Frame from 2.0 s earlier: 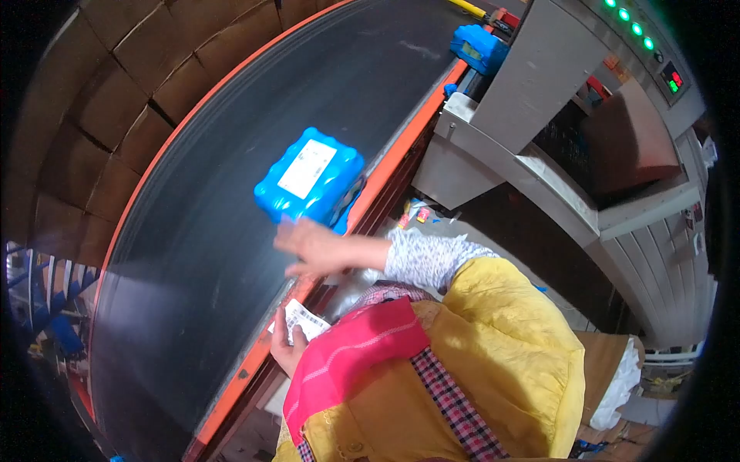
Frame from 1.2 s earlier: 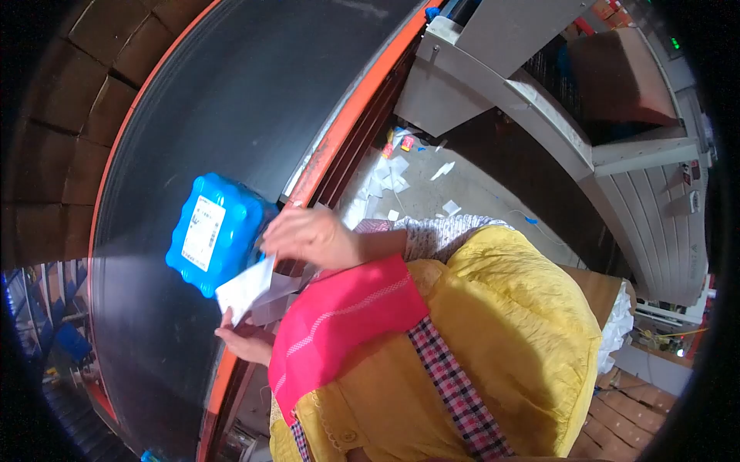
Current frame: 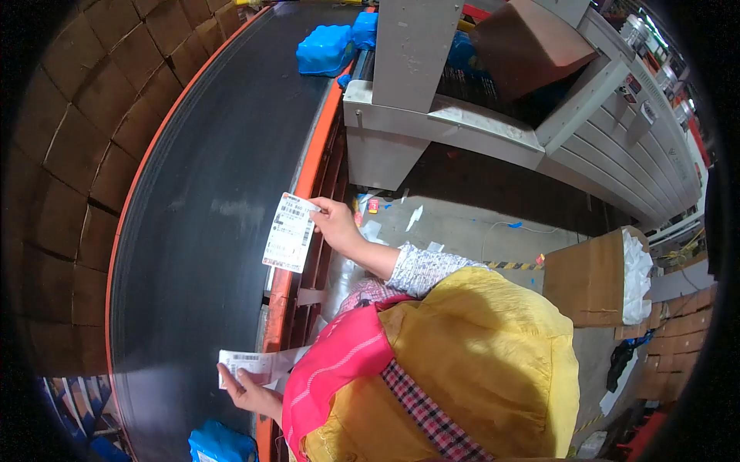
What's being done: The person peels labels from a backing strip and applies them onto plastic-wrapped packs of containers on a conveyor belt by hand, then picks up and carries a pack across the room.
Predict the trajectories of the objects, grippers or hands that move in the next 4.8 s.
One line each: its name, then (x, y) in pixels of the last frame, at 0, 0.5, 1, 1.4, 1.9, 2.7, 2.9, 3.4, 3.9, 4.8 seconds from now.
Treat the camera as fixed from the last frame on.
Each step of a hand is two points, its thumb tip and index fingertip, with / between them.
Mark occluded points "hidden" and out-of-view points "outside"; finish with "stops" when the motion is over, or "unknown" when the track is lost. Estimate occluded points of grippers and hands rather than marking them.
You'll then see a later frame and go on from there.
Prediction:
white label backing strip: (252, 368) (248, 348) (255, 365) (276, 396) (286, 345) (293, 352) (297, 356) (302, 387) (293, 412) (268, 382)
white shipping label: (290, 232) (251, 233) (252, 238) (260, 231) (262, 113) (238, 208) (208, 407) stops
white shipping label: hidden hidden hidden hidden hidden hidden hidden hidden (302, 381) (286, 225)
left hand: (239, 372)/(219, 364) (242, 354)/(230, 341) (250, 371)/(241, 359) (271, 401)/(261, 391) (281, 351)/(272, 344) (287, 361)/(276, 353) (296, 364)/(274, 354) (294, 383)/(297, 380) (298, 397)/(295, 396) (266, 392)/(253, 394)
right hand: (309, 213)/(304, 207) (287, 207)/(283, 198) (292, 203)/(288, 194) (294, 186)/(295, 173) (283, 100)/(287, 85) (251, 259)/(240, 226) (275, 333)/(253, 315) (299, 378)/(298, 374) (295, 384)/(282, 389) (294, 208)/(287, 205)

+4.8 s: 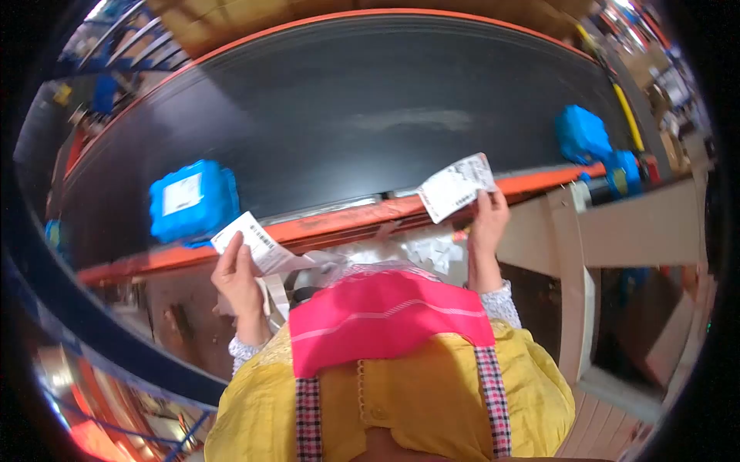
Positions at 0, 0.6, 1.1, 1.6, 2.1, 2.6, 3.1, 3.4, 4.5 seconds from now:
white label backing strip: (257, 246) (345, 224) (342, 233) (335, 228) (360, 238) (347, 240) (296, 228) (293, 245) (351, 197)
white shipping label: (456, 187) (501, 172) (531, 122) (472, 123) (286, 156) stops
white shipping label: hidden hidden hidden hidden hidden (375, 223) (443, 185) (447, 186) (460, 177)
left hand: (243, 250)/(232, 234) (339, 225)/(332, 201) (325, 224)/(322, 206) (323, 220)/(321, 204) (356, 233)/(342, 197) (331, 229)/(335, 241) (273, 230)/(254, 217) (274, 252)/(253, 243) (342, 190)/(335, 173)
right hand: (481, 191)/(480, 181) (514, 182)/(520, 177) (535, 128)/(552, 127) (459, 125)/(487, 115) (363, 240)/(353, 218) (366, 240)/(362, 229) (470, 185)/(470, 177) (470, 177)/(467, 170) (481, 178)/(483, 171)

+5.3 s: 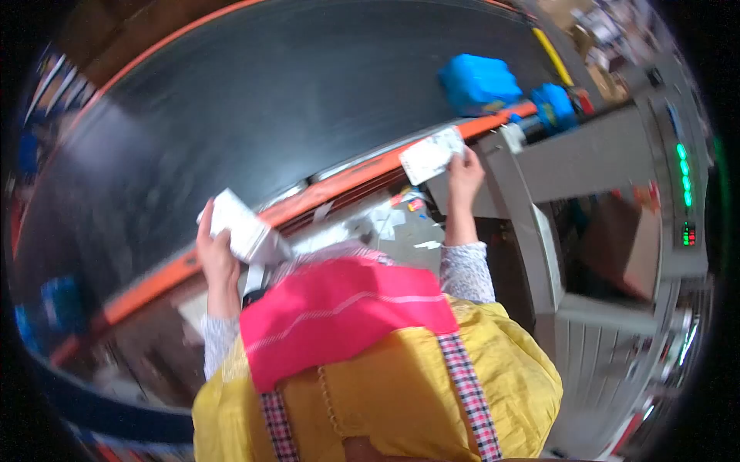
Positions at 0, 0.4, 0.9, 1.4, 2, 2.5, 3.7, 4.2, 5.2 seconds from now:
white label backing strip: (243, 229) (269, 236) (272, 243) (306, 232) (370, 233) (268, 235) (368, 193) (357, 197) (346, 195)
white shipping label: (432, 155) (478, 80) (435, 80) (380, 91) (380, 91) (380, 91) (380, 91) hidden hidden
white shipping label: hidden hidden hidden hidden (449, 206) (472, 161) (453, 150) (453, 145) (467, 143)
left hand: (232, 231)/(216, 196) (256, 235)/(242, 205) (260, 243)/(246, 215) (311, 236)/(296, 196) (349, 224)/(353, 219) (270, 249)/(213, 233) (361, 194)/(360, 176) (349, 200)/(348, 182) (341, 198)/(340, 180)
right hand: (458, 153)/(461, 144) (487, 85)/(500, 82) (418, 82)/(441, 70) (322, 231)/(302, 205) (477, 185)/(466, 174) (491, 156)/(482, 148) (466, 154)/(464, 144) (469, 152)/(467, 144) (481, 154)/(483, 149)

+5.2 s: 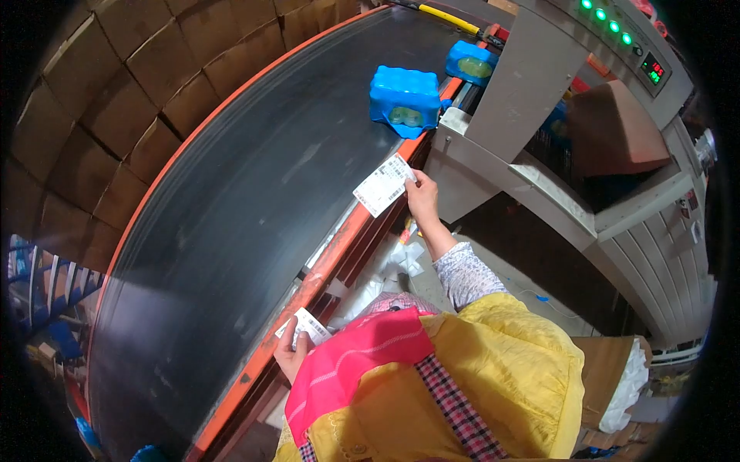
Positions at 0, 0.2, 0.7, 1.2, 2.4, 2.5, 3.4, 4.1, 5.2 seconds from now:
white label backing strip: (308, 327) (310, 328) (309, 323) (307, 321) (207, 326) (205, 328) (293, 313) (297, 273) (314, 285)
white shipping label: (384, 185) (386, 172) (378, 104) (344, 134) (212, 317) (212, 317) (212, 317) (212, 317) hidden
white shipping label: hidden hidden hidden hidden hidden hidden hidden (332, 244) (391, 107)
left hand: (303, 334)/(294, 318) (305, 334)/(296, 318) (306, 330)/(295, 317) (304, 328)/(292, 315) (192, 331)/(181, 327) (191, 330)/(180, 327) (292, 325)/(266, 307) (272, 276)/(289, 275) (301, 285)/(287, 278)
right hand: (407, 180)/(407, 172) (408, 169)/(409, 160) (390, 102)/(398, 93) (338, 135)/(347, 110) (260, 372)/(241, 363) (264, 372)/(248, 366) (294, 306)/(278, 296) (339, 234)/(333, 231) (400, 107)/(407, 100)

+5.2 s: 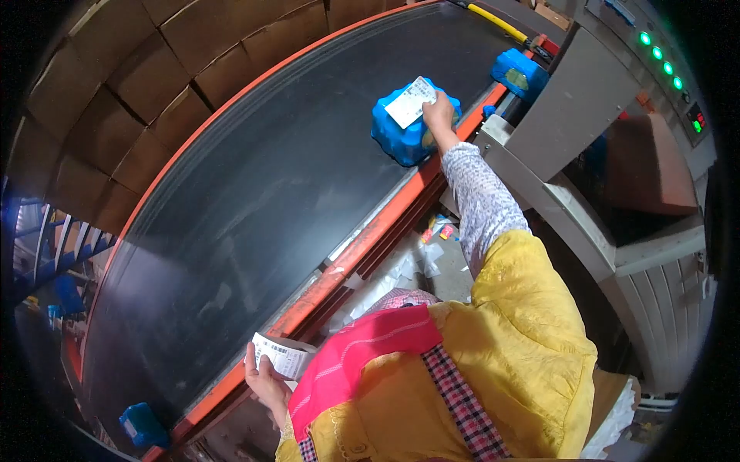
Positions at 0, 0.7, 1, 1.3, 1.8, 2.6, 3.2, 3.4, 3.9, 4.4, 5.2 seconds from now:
white label backing strip: (283, 356) (256, 355) (224, 343) (230, 348) (287, 350) (283, 323) (290, 319) (302, 301) (318, 299) (313, 304) (319, 295)
white shipping label: (410, 102) (345, 165) (156, 392) (156, 392) (156, 392) (156, 392) (156, 392) (156, 392) (156, 392) hidden hidden
white shipping label: hidden hidden hidden hidden hidden (329, 279) (367, 237) (365, 226) (366, 220) (394, 175) (422, 90)
left hand: (265, 357)/(251, 343) (233, 352)/(222, 338) (200, 334)/(192, 317) (211, 342)/(202, 324) (294, 352)/(265, 341) (266, 341)/(266, 339) (282, 316)/(272, 307) (295, 304)/(276, 289) (312, 303)/(300, 287) (305, 305)/(300, 293) (312, 299)/(305, 288)
right hand: (425, 102)/(436, 91) (295, 219)/(303, 182) (252, 433)/(274, 425) outside (283, 347)/(259, 340) (360, 228)/(351, 224) (390, 204)/(381, 199) (392, 204)/(387, 196) (382, 206)/(377, 196) (412, 171)/(416, 161) (435, 88)/(440, 80)

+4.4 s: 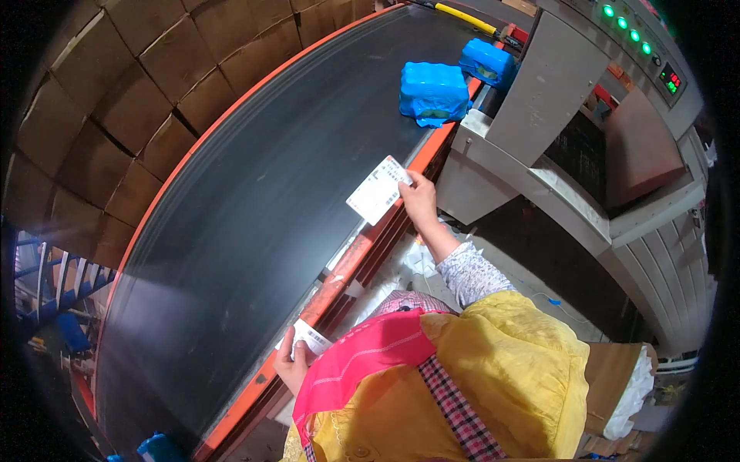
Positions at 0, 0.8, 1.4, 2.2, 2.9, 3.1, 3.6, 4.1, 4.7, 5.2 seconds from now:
white label backing strip: (308, 341) (313, 331) (291, 347) (291, 372) (259, 391) (249, 395) (258, 367) (272, 355) (283, 349) (272, 347)
white shipping label: (379, 189) (401, 97) (348, 154) (212, 313) (212, 313) (212, 313) (212, 313) hidden hidden hidden
white shipping label: hidden hidden hidden (289, 366) (320, 243) (317, 244) (315, 247) (323, 255) (346, 255) (332, 250)
left hand: (299, 343)/(292, 330) (305, 336)/(297, 324) (286, 347)/(274, 333) (293, 362)/(291, 357) (243, 406)/(219, 407) (231, 402)/(217, 394) (246, 370)/(236, 359) (262, 357)/(260, 343) (277, 353)/(276, 338) (265, 353)/(265, 341)
right hand: (400, 184)/(403, 173) (414, 93)/(418, 84) (332, 176)/(337, 145) (296, 358)/(284, 355) (341, 224)/(334, 216) (338, 224)/(331, 214) (338, 234)/(333, 223) (346, 239)/(342, 227) (369, 239)/(367, 227) (354, 233)/(350, 222)

